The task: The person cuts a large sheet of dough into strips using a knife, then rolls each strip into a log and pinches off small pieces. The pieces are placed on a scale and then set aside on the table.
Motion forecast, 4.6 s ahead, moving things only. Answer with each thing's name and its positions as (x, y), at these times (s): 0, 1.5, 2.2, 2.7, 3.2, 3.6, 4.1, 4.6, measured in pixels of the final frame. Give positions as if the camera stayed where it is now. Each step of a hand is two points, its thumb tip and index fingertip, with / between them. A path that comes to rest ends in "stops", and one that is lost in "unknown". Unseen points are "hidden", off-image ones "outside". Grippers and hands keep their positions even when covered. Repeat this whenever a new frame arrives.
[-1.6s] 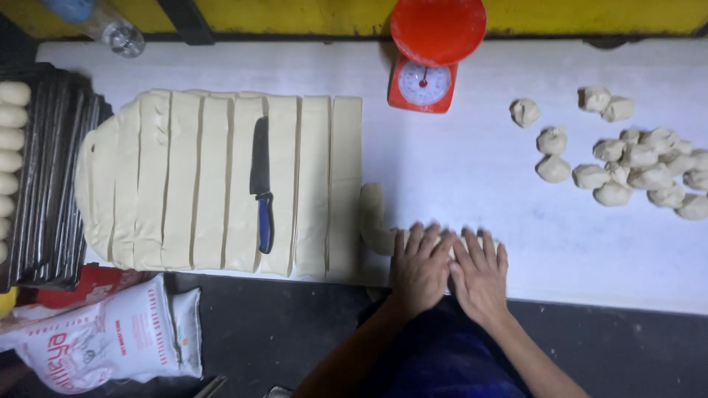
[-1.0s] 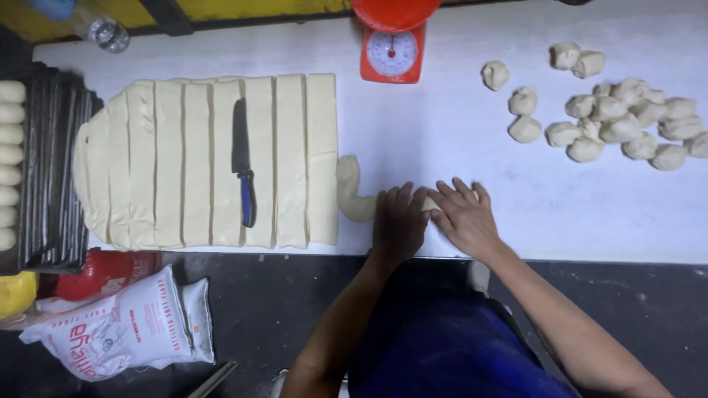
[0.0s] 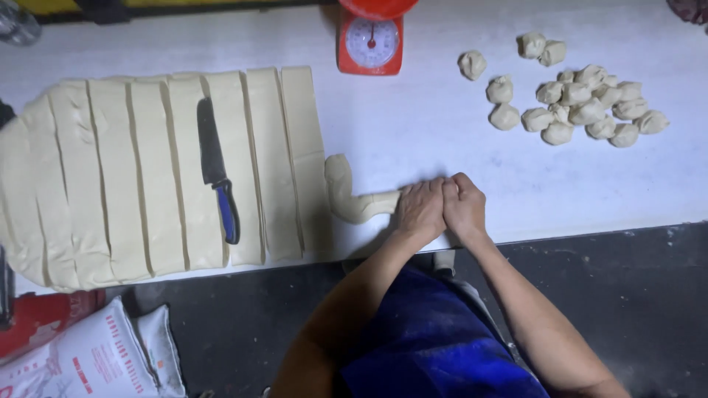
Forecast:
rolled dough log: (383, 202) (360, 206) (342, 190) (343, 188) (342, 186) (346, 180) (344, 189) (356, 200)
small dough piece: hidden (452, 170) (465, 106) (465, 106) (465, 106) outside outside outside
small dough piece: hidden hidden (424, 262) (437, 100) stops
small dough piece: hidden hidden hidden hidden (458, 147) (432, 19) outside outside
left hand: (441, 208)/(442, 182) (430, 213)/(419, 165) (398, 170)/(395, 172) (385, 212)/(374, 177) (402, 175)/(393, 182) (407, 169)/(391, 173) (417, 180)/(386, 163) (351, 165)/(333, 150)
right hand: (450, 180)/(445, 186) (444, 189)/(455, 159) (404, 261)/(395, 259) (378, 175)/(376, 181) (457, 156)/(460, 116) (414, 23)/outside outside (364, 213)/(362, 174)

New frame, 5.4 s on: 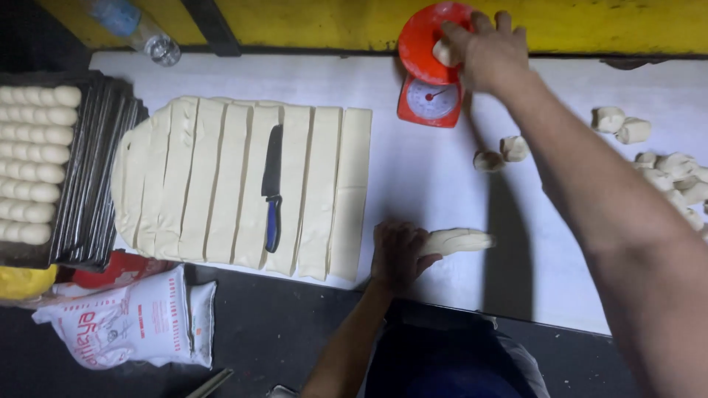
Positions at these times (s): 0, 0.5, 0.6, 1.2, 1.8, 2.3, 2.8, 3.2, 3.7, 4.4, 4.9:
rolled dough log: (440, 242) (435, 231) (436, 232) (422, 237) (404, 238) (403, 234) (387, 231) (392, 230) (401, 232) (434, 244) (434, 236)
small dough piece: (447, 51) (515, 140) (527, 156) stops
small dough piece: (498, 127) (519, 167) (523, 174) stops
small dough piece: hidden hidden hidden hidden hidden (491, 241) (536, 212) stops
small dough piece: hidden hidden hidden hidden hidden hidden hidden (476, 235) (501, 181) stops
left hand: (440, 256)/(422, 237) (436, 241)/(418, 220) (433, 228)/(424, 207) (448, 264)/(451, 228) (445, 254)/(448, 234) (448, 258)/(453, 219) (426, 242)/(430, 227) (426, 253)/(430, 212) (400, 249)/(408, 216) (433, 256)/(437, 233) (448, 245)/(450, 225)

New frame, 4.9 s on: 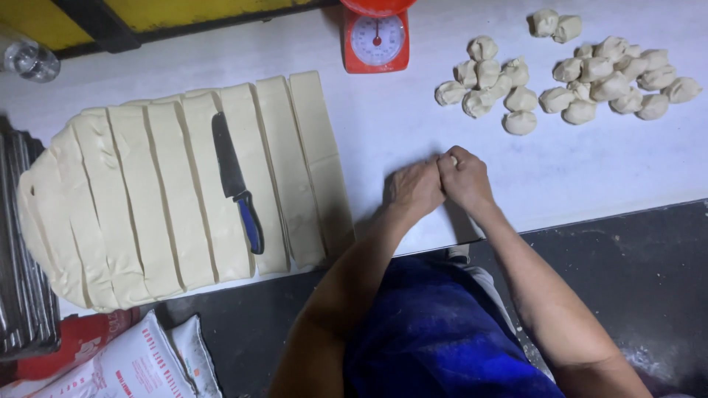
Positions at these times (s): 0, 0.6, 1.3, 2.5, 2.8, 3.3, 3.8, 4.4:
rolled dough log: (426, 182) (418, 197) (438, 188) (430, 187) (432, 176) (419, 115) hidden hidden
long dough strip: (322, 164) (322, 164) (322, 164) (322, 164) (322, 164) (322, 164) (322, 164) (323, 144)
small dough piece: (451, 161) (495, 135) (495, 135) (495, 135) (495, 135) (495, 135) hidden hidden
left hand: (443, 186)/(438, 166) (417, 216)/(412, 177) (434, 200)/(435, 176) (428, 210)/(413, 164) (432, 193)/(427, 173) (429, 115)/(422, 124) (528, 110)/(506, 98) (357, 187)/(347, 185)
right hand: (445, 158)/(442, 164) (437, 206)/(441, 171) (442, 172)/(438, 178) (435, 170)/(431, 174) (427, 166)/(425, 169) (452, 200)/(444, 196) (523, 115)/(528, 96) (387, 175)/(384, 168)

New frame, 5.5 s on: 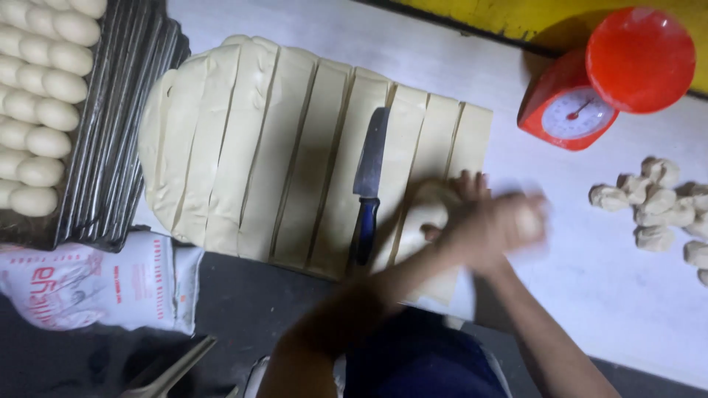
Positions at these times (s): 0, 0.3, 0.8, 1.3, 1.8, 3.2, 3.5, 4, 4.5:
long dough strip: (431, 210) (497, 284) (607, 308) (606, 299) (603, 306) (487, 275) (520, 286) (500, 259) (511, 276)
left hand: (492, 225)/(507, 206) (560, 241)/(568, 235) (555, 299)/(541, 265) (582, 265)/(563, 257) (572, 252)/(571, 226) (577, 300)/(546, 290) (591, 331)/(601, 308) (575, 252)/(584, 225) (586, 330)/(602, 297)
right hand: (420, 228)/(447, 180) (454, 291)/(443, 265) (604, 332)/(610, 283) (550, 280)/(563, 259) (566, 274)/(578, 251) (537, 314)/(555, 294) (570, 338)/(582, 307) (584, 253)/(582, 230) (606, 320)/(632, 292)

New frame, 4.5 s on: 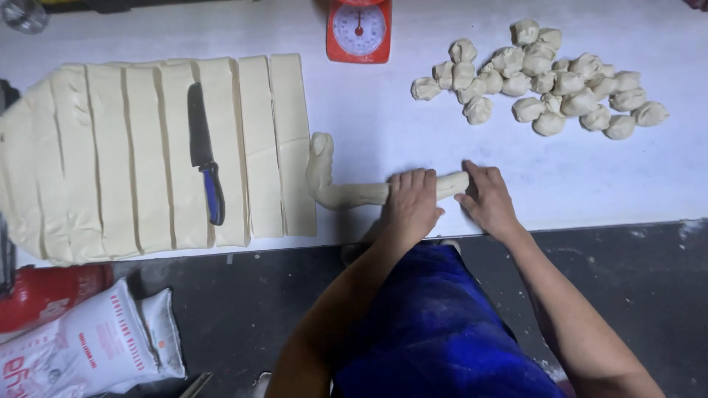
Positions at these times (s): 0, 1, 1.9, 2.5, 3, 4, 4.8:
long dough strip: (374, 193) (356, 191) (340, 192) (329, 186) (325, 180) (412, 174) (410, 190)
small dough piece: hidden (451, 175) (502, 109) stops
small dough piece: hidden hidden (430, 164) (452, 120) stops
small dough piece: hidden hidden hidden (398, 182) (416, 243) (444, 99) (444, 99)
left hand: (439, 212)/(432, 176) (433, 177)/(429, 181) (421, 189)/(415, 182) (390, 198)/(383, 175) (388, 171)/(387, 175) (401, 186)/(400, 160) (446, 201)/(444, 179)
right hand: (457, 198)/(469, 164) (444, 178)/(435, 184) (421, 165)/(421, 174) (392, 167)/(391, 170) (396, 208)/(392, 212) (410, 189)/(406, 168) (466, 200)/(474, 179)

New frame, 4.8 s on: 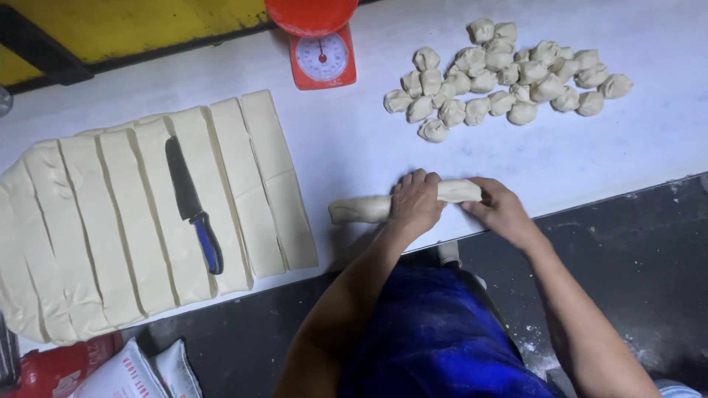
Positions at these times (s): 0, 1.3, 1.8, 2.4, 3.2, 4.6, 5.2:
long dough strip: (405, 201) (373, 206) (373, 204) (359, 207) (357, 207) (373, 192) (358, 205)
small dough piece: hidden (425, 187) (454, 239) (455, 134) stops
small dough piece: hidden hidden hidden hidden (384, 197) (413, 151) (413, 151)
left hand: (442, 206)/(436, 185) (425, 208)/(416, 181) (429, 188)/(427, 186) (405, 212)/(397, 187) (382, 212)/(374, 190) (384, 187)/(380, 189) (358, 219)/(351, 190)
right hand: (461, 201)/(465, 179) (427, 174)/(423, 176) (445, 214)/(440, 223) (402, 180)/(399, 185) (377, 184)/(376, 186) (385, 173)/(385, 177) (386, 217)/(383, 183)

